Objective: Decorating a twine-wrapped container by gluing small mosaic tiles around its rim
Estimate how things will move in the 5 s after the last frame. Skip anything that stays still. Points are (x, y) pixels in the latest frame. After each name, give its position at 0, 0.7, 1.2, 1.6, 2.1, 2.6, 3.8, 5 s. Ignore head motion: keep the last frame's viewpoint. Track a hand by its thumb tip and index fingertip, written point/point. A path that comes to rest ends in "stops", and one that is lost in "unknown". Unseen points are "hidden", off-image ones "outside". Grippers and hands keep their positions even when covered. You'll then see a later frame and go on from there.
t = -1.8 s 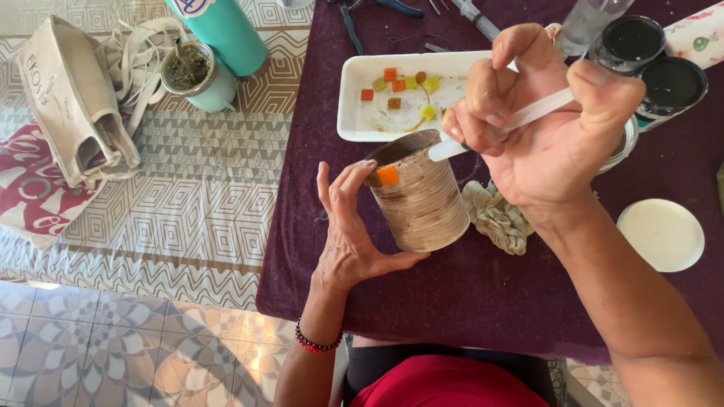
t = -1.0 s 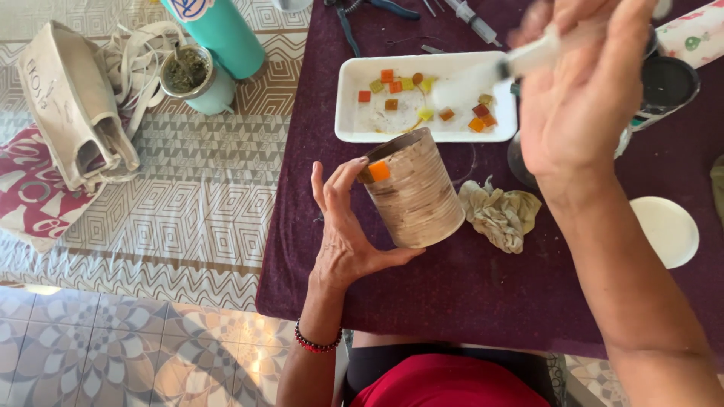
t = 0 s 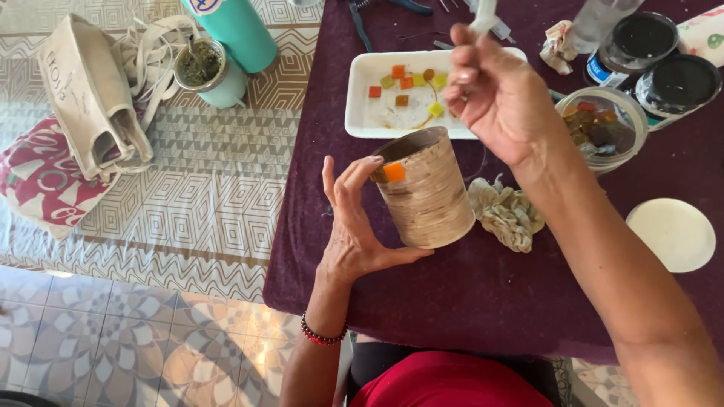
clear plastic glue syringe: (484, 18) (443, 45) (423, 81) (422, 100) stops
amber-orange square mosaic tile: hidden hidden hidden hidden hidden hidden (452, 97) (427, 177)
right hand: (480, 41)/(457, 40) (449, 75)/(434, 93) (454, 98)/(453, 100) (489, 90)/(469, 85) (504, 117)/(496, 138) (493, 110)/(494, 131) (456, 106)/(449, 83) (440, 175)/(430, 186)

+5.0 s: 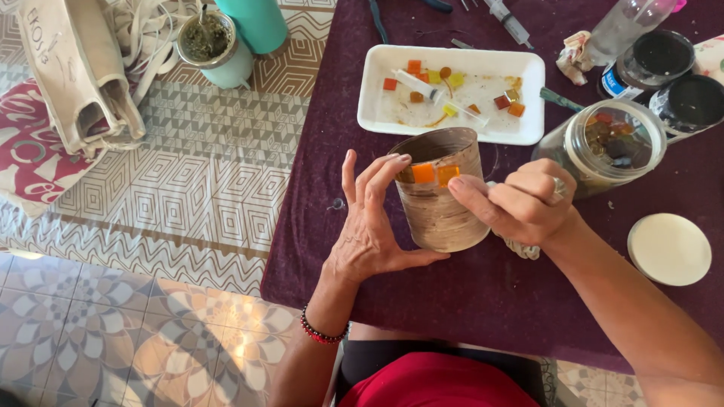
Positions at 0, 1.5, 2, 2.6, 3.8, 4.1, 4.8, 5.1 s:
right hand: (463, 174)/(455, 184) (464, 164)/(451, 172) (458, 164)/(448, 171) (444, 184)/(447, 172) (476, 226)/(447, 174) (469, 234)/(439, 177) (462, 229)/(439, 176) (447, 208)/(458, 161)

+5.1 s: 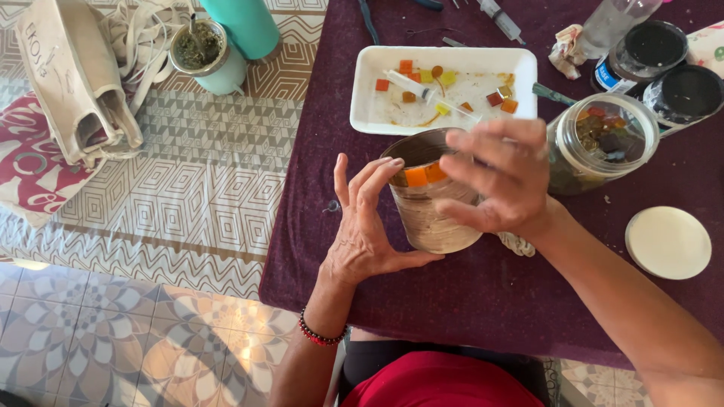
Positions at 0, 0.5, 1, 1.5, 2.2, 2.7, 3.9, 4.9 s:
left hand: (445, 255)/(392, 167) (449, 255)/(399, 172) (449, 255)/(399, 172) (448, 256)/(398, 171) (449, 257)/(399, 173) (452, 255)/(401, 177) (453, 254)/(401, 178) (453, 254)/(411, 200)
right hand: (436, 208)/(444, 161) (420, 194)/(423, 171) (422, 190)/(425, 174) (443, 195)/(440, 153) (452, 184)/(438, 147) (449, 184)/(436, 141) (445, 181)/(436, 141) (444, 180)/(437, 131)

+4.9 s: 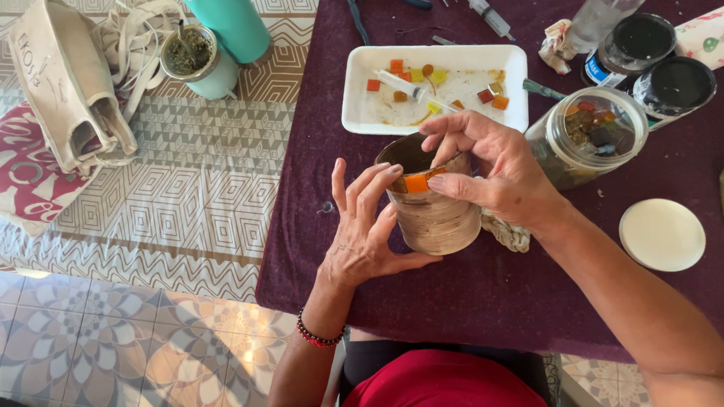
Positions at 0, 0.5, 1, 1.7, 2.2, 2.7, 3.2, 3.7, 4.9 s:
left hand: (446, 253)/(402, 200) (445, 254)/(409, 202) (445, 250)/(424, 199) (445, 251)/(421, 191) (444, 251)/(420, 191) (444, 251)/(420, 189) (445, 250)/(421, 190) (446, 253)/(403, 193) (448, 250)/(395, 204)
right hand: (433, 180)/(425, 131) (432, 182)/(424, 126) (434, 182)/(426, 126) (433, 181)/(424, 122) (434, 181)/(426, 118) (433, 181)/(427, 115) (433, 181)/(429, 114) (433, 185)/(426, 115) (421, 192)/(426, 185)

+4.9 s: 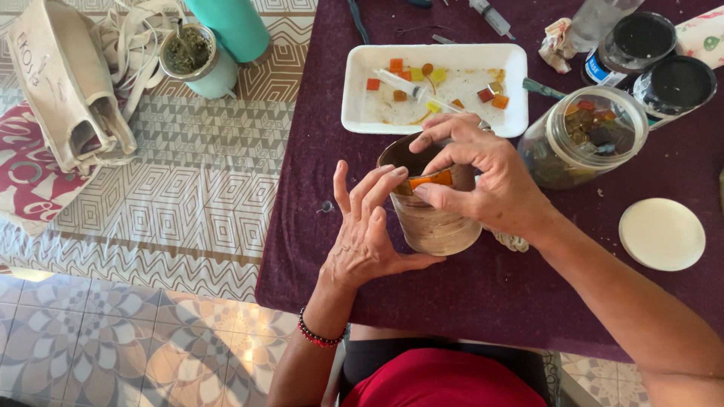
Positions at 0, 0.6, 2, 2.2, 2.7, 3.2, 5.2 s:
twine-wrapped cylindrical container: (433, 197) (434, 196) (430, 188) (430, 188) (431, 190) (427, 190) (369, 172)
amber-orange square mosaic tile: (441, 177) (443, 178) (426, 167) (426, 166) (424, 164) (423, 165) hidden
crumpled beige rag: (510, 240) (510, 240) (506, 204) (508, 205) (519, 235) stops
left hand: (447, 249)/(394, 203) (449, 248)/(396, 206) (443, 254)/(382, 164) (444, 252)/(382, 165) (441, 253)/(381, 164) (440, 251)/(379, 164) (576, 124)/(538, 47)
right hand: (421, 191)/(425, 184) (421, 192)/(425, 186) (511, 222)/(498, 202) (519, 219)/(501, 219) (523, 241)/(526, 145) (474, 262)/(482, 116) unknown

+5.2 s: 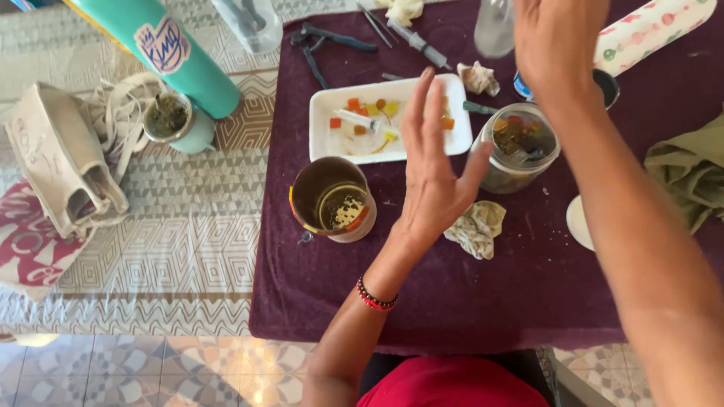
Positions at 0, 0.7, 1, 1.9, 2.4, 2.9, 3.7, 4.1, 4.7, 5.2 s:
clear spray bottle: hidden (450, 228) (446, 229) (457, 238) (452, 234) (451, 232) (447, 212) (463, 130) (500, 76) (532, 29)
crumpled beige rag: (476, 227) (476, 227) (476, 227) (476, 227) (476, 227) (476, 227) (476, 227) (476, 227) (484, 220) (458, 103)
left hand: (486, 139)/(436, 86) (473, 210)/(445, 169) (447, 173)/(435, 169) (458, 188)/(443, 171) (446, 182)/(428, 170) (447, 182)/(429, 170) (453, 183)/(440, 172) (470, 158)/(383, 103) (486, 238)/(491, 218) (423, 71)/(449, 89)

